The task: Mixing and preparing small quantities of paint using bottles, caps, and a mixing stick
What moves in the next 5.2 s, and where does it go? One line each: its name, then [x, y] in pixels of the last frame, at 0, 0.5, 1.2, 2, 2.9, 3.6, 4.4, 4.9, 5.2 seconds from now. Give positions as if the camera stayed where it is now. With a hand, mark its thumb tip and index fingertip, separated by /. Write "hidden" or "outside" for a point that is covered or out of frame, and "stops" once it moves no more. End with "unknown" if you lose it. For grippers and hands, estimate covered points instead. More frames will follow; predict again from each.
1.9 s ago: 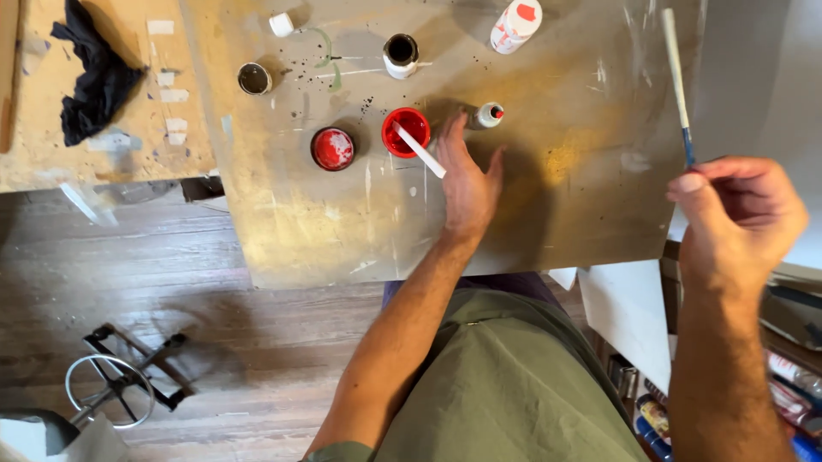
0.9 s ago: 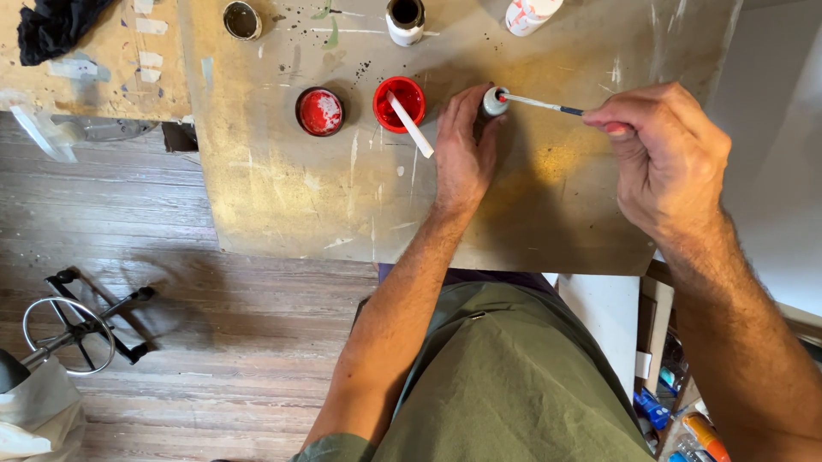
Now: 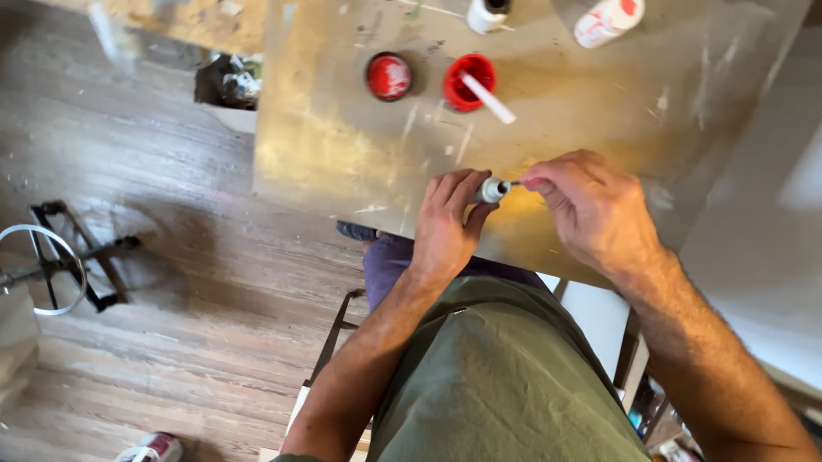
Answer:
small white paint bottle: [492, 191] [341, 221] [159, 218] outside [104, 123] [162, 116] [177, 109] [187, 115] [198, 131]
thin mixing stick with dark blue end: [516, 184] [322, 234] [87, 238] outside [115, 121] hidden hidden hidden hidden
clear plastic spray bottle: [116, 36] [116, 36] [116, 36] [160, 55] outside [86, 155] [108, 143] [117, 138] [161, 155]
left hand: [495, 205]/[487, 173] [350, 229]/[330, 204] [173, 232]/[138, 207] outside [114, 140]/[99, 113] [167, 126]/[160, 104] [182, 120]/[175, 96] [189, 120]/[186, 101] [200, 137]/[199, 116]
right hand: [533, 177]/[528, 176] [327, 228]/[335, 229] [80, 235]/[106, 236] [161, 54]/[202, 36] [48, 178]/[54, 173] [118, 133]/[134, 141] [138, 124]/[144, 134] [145, 121]/[155, 124] [183, 141]/[187, 143]

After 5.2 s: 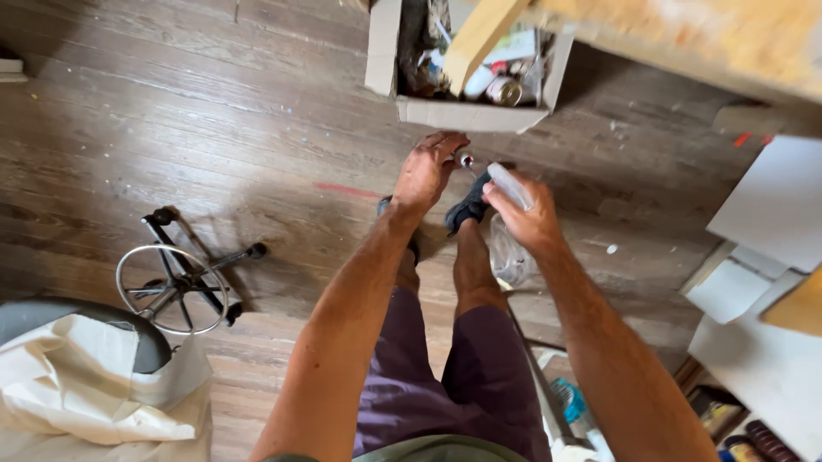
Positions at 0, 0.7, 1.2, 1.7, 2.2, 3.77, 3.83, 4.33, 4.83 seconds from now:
small white paint bottle: [462, 159] [490, 255] [502, 302] [504, 312] [502, 309] [475, 308] [474, 309] [481, 321] [536, 350]
thin mixing stick with dark blue end: hidden [491, 269] [500, 315] [502, 323] [498, 321] [475, 317] [474, 319] hidden hidden
clear plastic spray bottle: [510, 231] [498, 333] [513, 371] [514, 388] [507, 383] [520, 394] [536, 411] outside outside
left hand: [462, 166]/[470, 140] [484, 254]/[504, 246] [494, 303]/[516, 301] [496, 310]/[518, 312] [494, 308]/[516, 309] [467, 310]/[491, 299] [461, 313]/[487, 300] [471, 329]/[494, 311] [538, 364]/[550, 341]
right hand: [482, 189]/[484, 189] [491, 297]/[493, 297] [512, 338]/[509, 341] [515, 354]/[510, 362] [509, 350]/[505, 360] [512, 404]/[529, 382] [530, 427]/[542, 398] outside unknown

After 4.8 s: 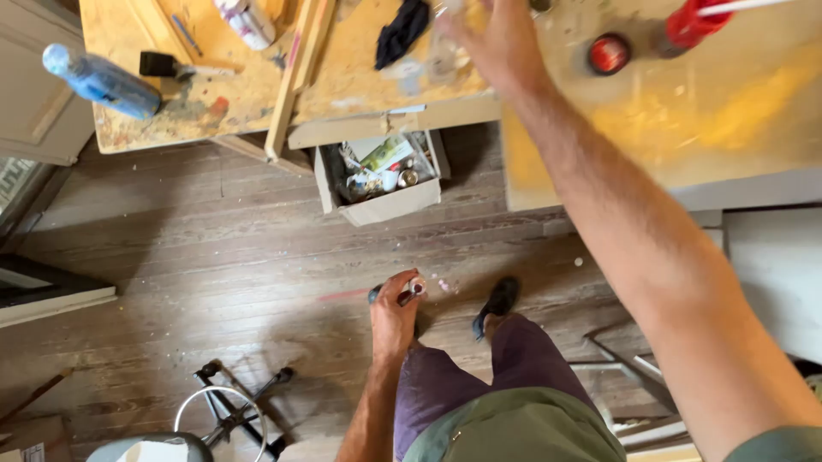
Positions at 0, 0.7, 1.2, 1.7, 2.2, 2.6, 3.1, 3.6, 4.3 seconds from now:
small white paint bottle: [414, 287] [734, 114] [813, 9] [803, 8] stops
clear plastic spray bottle: [438, 75] [442, 32] stops
left hand: [423, 299]/[417, 276] [738, 132]/[744, 96] [805, 30]/outside [801, 24]/outside [804, 22]/outside [806, 23]/outside [798, 29]/outside stops

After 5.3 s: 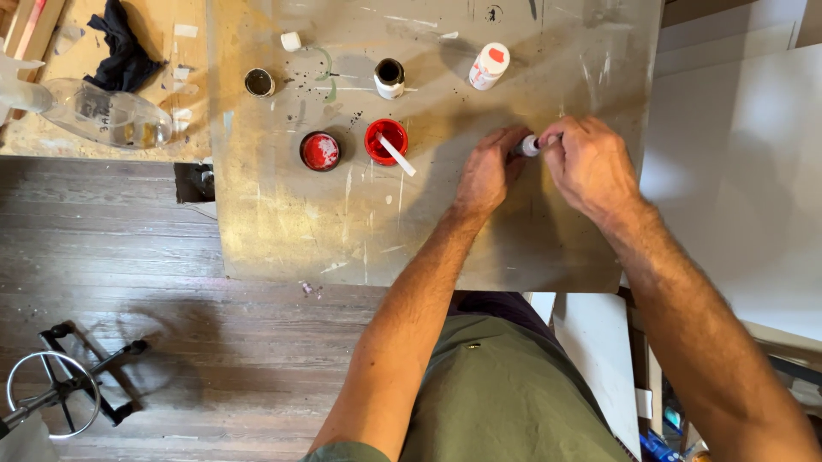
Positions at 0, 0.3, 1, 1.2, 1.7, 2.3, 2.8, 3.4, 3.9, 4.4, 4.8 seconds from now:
thin mixing stick with dark blue end: hidden [542, 139] hidden hidden hidden [541, 144] [587, 134] [546, 144] [540, 141] [543, 142] [506, 183]
right hand: [552, 135]/[546, 134] [554, 135]/[547, 133] [554, 134]/[549, 133] [554, 135]/[549, 133] [554, 139]/[548, 137] [555, 143]/[548, 140] [617, 124]/[594, 126] [561, 143]/[551, 141] [553, 141]/[548, 136] [552, 141]/[547, 136] [556, 144]/[552, 140]

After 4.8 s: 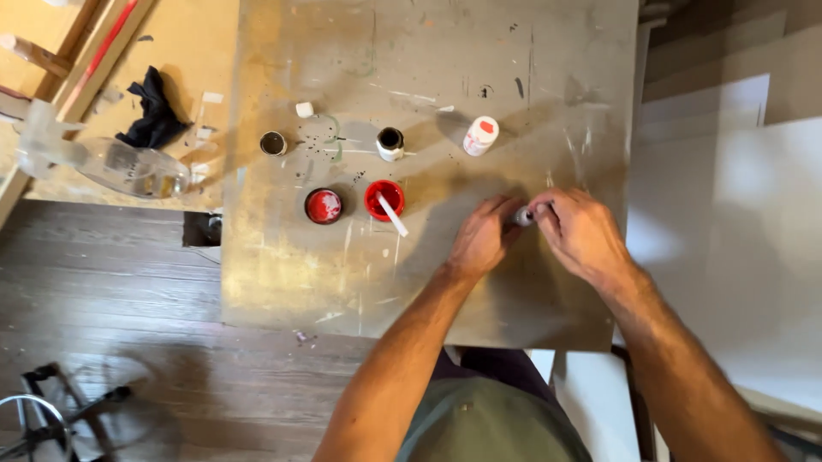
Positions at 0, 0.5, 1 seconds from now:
small white paint bottle: [523, 216] [442, 291] [297, 395]
thin mixing stick with dark blue end: [496, 241] [445, 296] [285, 415]
left hand: [524, 225]/[531, 198] [453, 299]/[438, 280] [312, 394]/[284, 385]
right hand: [543, 206]/[539, 202] [460, 292]/[449, 296] [282, 409]/[283, 404]

